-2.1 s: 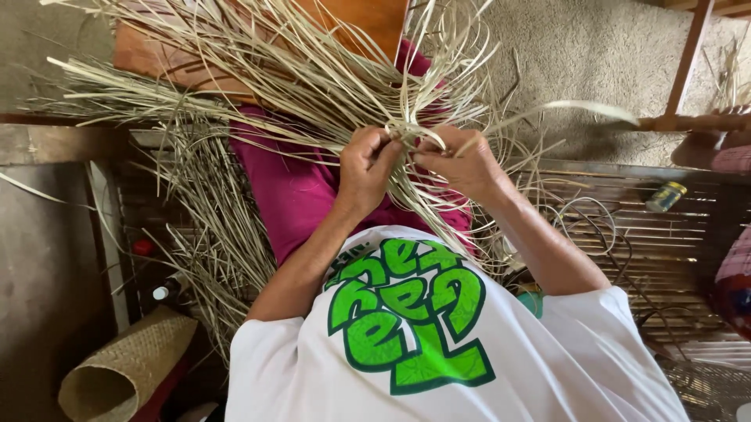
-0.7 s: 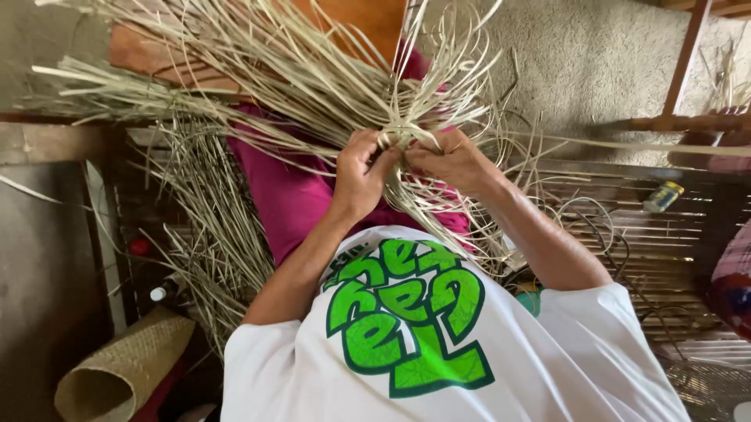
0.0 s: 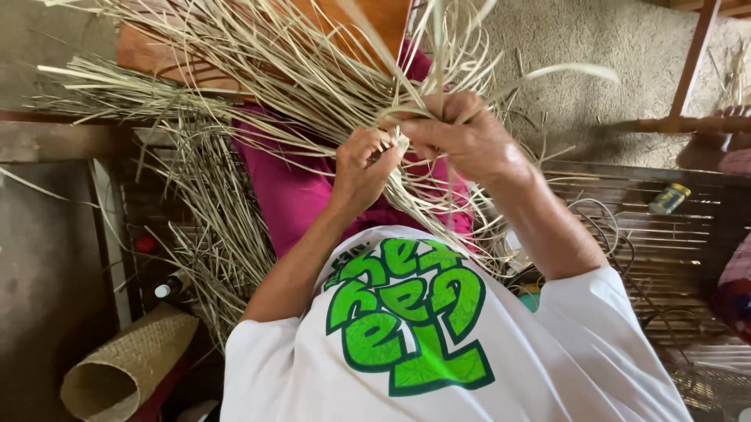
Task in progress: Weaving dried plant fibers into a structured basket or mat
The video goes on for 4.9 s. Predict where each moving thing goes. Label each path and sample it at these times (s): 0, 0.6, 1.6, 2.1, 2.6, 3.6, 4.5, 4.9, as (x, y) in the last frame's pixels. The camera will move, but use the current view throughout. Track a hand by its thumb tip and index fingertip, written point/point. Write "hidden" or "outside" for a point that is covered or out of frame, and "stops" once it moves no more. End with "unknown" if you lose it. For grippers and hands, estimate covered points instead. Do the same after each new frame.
partly woven bundle of dried fiber strips: (397, 138) (395, 135) (392, 150) (391, 152) (387, 150) (391, 146) (387, 149) (386, 145)
left hand: (402, 147)/(392, 153) (392, 146)/(391, 151) (331, 91)/(338, 95) (332, 135)/(330, 158) (392, 155)/(388, 146) (386, 139)/(383, 139) (379, 159)/(374, 159) (380, 153)/(377, 157)
right hand: (411, 126)/(406, 134) (399, 147)/(419, 146) (407, 182)/(409, 184) (391, 183)/(404, 186) (397, 177)/(400, 174) (385, 161)/(392, 152) (385, 157)/(397, 174) (396, 141)/(398, 140)

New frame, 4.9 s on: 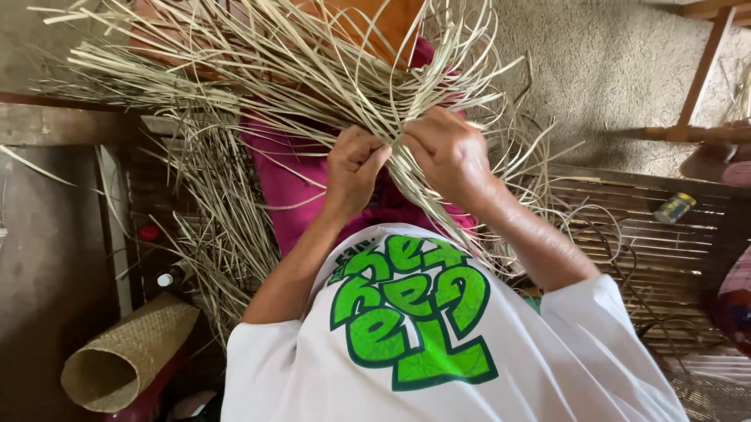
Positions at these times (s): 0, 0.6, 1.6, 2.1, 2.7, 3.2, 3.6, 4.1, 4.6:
partly woven bundle of dried fiber strips: (395, 141) (392, 139) (403, 136) (413, 142) (410, 138) (411, 139) (417, 138) stops
left hand: (390, 149)/(386, 152) (390, 145)/(396, 143) (400, 139)/(400, 142) (409, 147)/(407, 144) (415, 145)/(412, 147) (410, 141)/(410, 143) (408, 138)/(408, 152) (423, 142)/(417, 155) (415, 143)/(408, 154)
right hand: (406, 138)/(408, 136) (392, 134)/(396, 138) (416, 135)/(417, 129) (421, 163)/(423, 160) (426, 141)/(407, 131) (422, 158)/(415, 148) (441, 174)/(435, 149) (426, 158)/(433, 150) (433, 167)/(430, 161)

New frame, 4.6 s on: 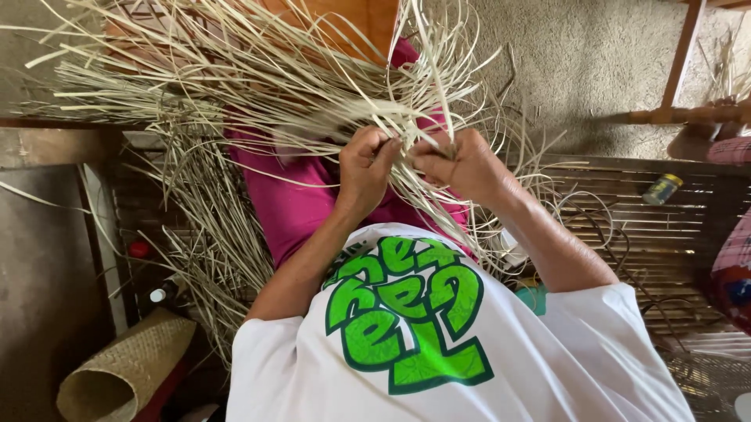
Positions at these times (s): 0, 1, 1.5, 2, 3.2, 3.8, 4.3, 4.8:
partly woven bundle of dried fiber strips: (406, 136) (395, 139) (399, 138) (394, 138) (388, 136) (388, 148) stops
left hand: (400, 143)/(394, 154) (397, 140)/(398, 151) (404, 147)/(400, 145) (396, 152)/(397, 149) (397, 139)/(392, 144) (368, 115)/(371, 118) (243, 39)/(233, 32) (395, 152)/(386, 160)
right hand: (419, 165)/(415, 160) (420, 173)/(429, 169) (415, 165)/(414, 164) (400, 116)/(424, 133) (470, 182)/(507, 102) (405, 179)/(417, 187) (408, 181)/(418, 189) (382, 178)/(395, 172)

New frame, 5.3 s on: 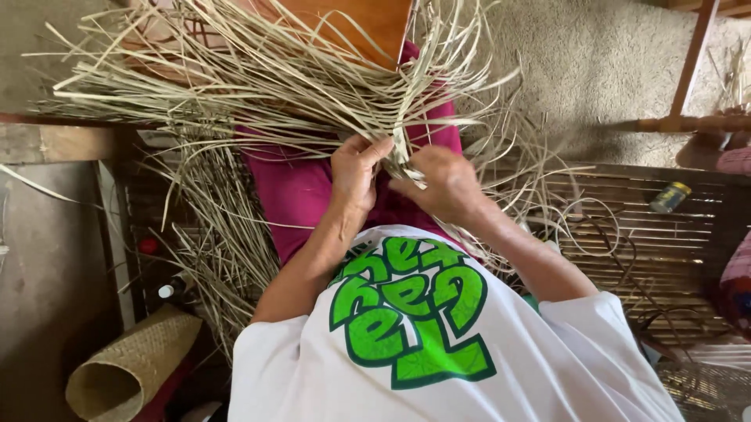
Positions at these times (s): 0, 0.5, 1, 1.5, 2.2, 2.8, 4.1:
left hand: (396, 142)/(384, 141) (398, 148)/(389, 149) (383, 138)/(385, 150) (377, 154)/(363, 159) (383, 163)/(381, 163) (389, 155)/(386, 156) (397, 147)/(396, 142)
right hand: (397, 180)/(411, 164) (396, 150)/(396, 145) (394, 162)/(413, 156) (388, 163)/(401, 176) (390, 150)/(394, 143) (379, 138)/(387, 146) (415, 152)/(419, 146)

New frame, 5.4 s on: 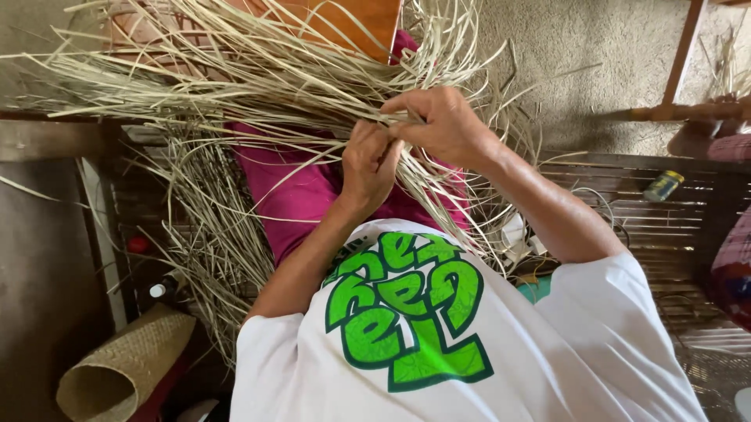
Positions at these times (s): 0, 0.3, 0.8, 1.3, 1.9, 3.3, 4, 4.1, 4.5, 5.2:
partly woven bundle of dried fiber strips: (397, 131) (398, 136) (409, 138) (400, 135) (401, 134) (394, 138) (390, 138) (390, 141) stops
left hand: (401, 137)/(396, 143) (398, 133)/(401, 147) (406, 140)/(400, 152) (406, 140)/(401, 144) (399, 137)/(397, 145) (388, 136)/(386, 133) (377, 135)/(381, 138) (380, 133)/(381, 133) (392, 137)/(382, 132) (268, 32)/(248, 26)
right hand: (399, 127)/(385, 111) (407, 162)/(402, 152) (420, 163)/(421, 157) (413, 130)/(390, 124) (407, 162)/(416, 163) (400, 124)/(390, 116) (417, 168)/(422, 163) (421, 176)/(460, 137) (385, 192)/(400, 132) (407, 178)/(410, 184)

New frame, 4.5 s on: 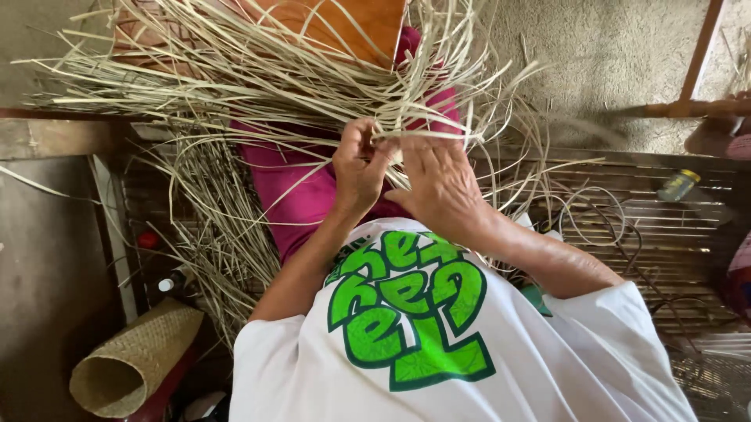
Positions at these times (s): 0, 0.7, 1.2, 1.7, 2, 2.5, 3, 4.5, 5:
partly woven bundle of dried fiber strips: (392, 141) (390, 145) (390, 154) (382, 147) (377, 146) (385, 143) stops
left hand: (395, 138)/(384, 133) (270, 32)/(250, 26) (390, 149)/(381, 144) (387, 141)/(371, 140) (388, 151)/(373, 146) (357, 131)/(366, 133) (366, 149)/(353, 149) (379, 152)/(382, 149) (381, 147)/(378, 143)
right hand: (387, 193)/(402, 133) (409, 178)/(412, 185) (407, 186)/(415, 197) (380, 150)/(373, 141) (367, 157)/(372, 153) (376, 164)/(390, 155) (374, 160)/(387, 162) (379, 142)/(383, 141) (387, 138)/(386, 138)

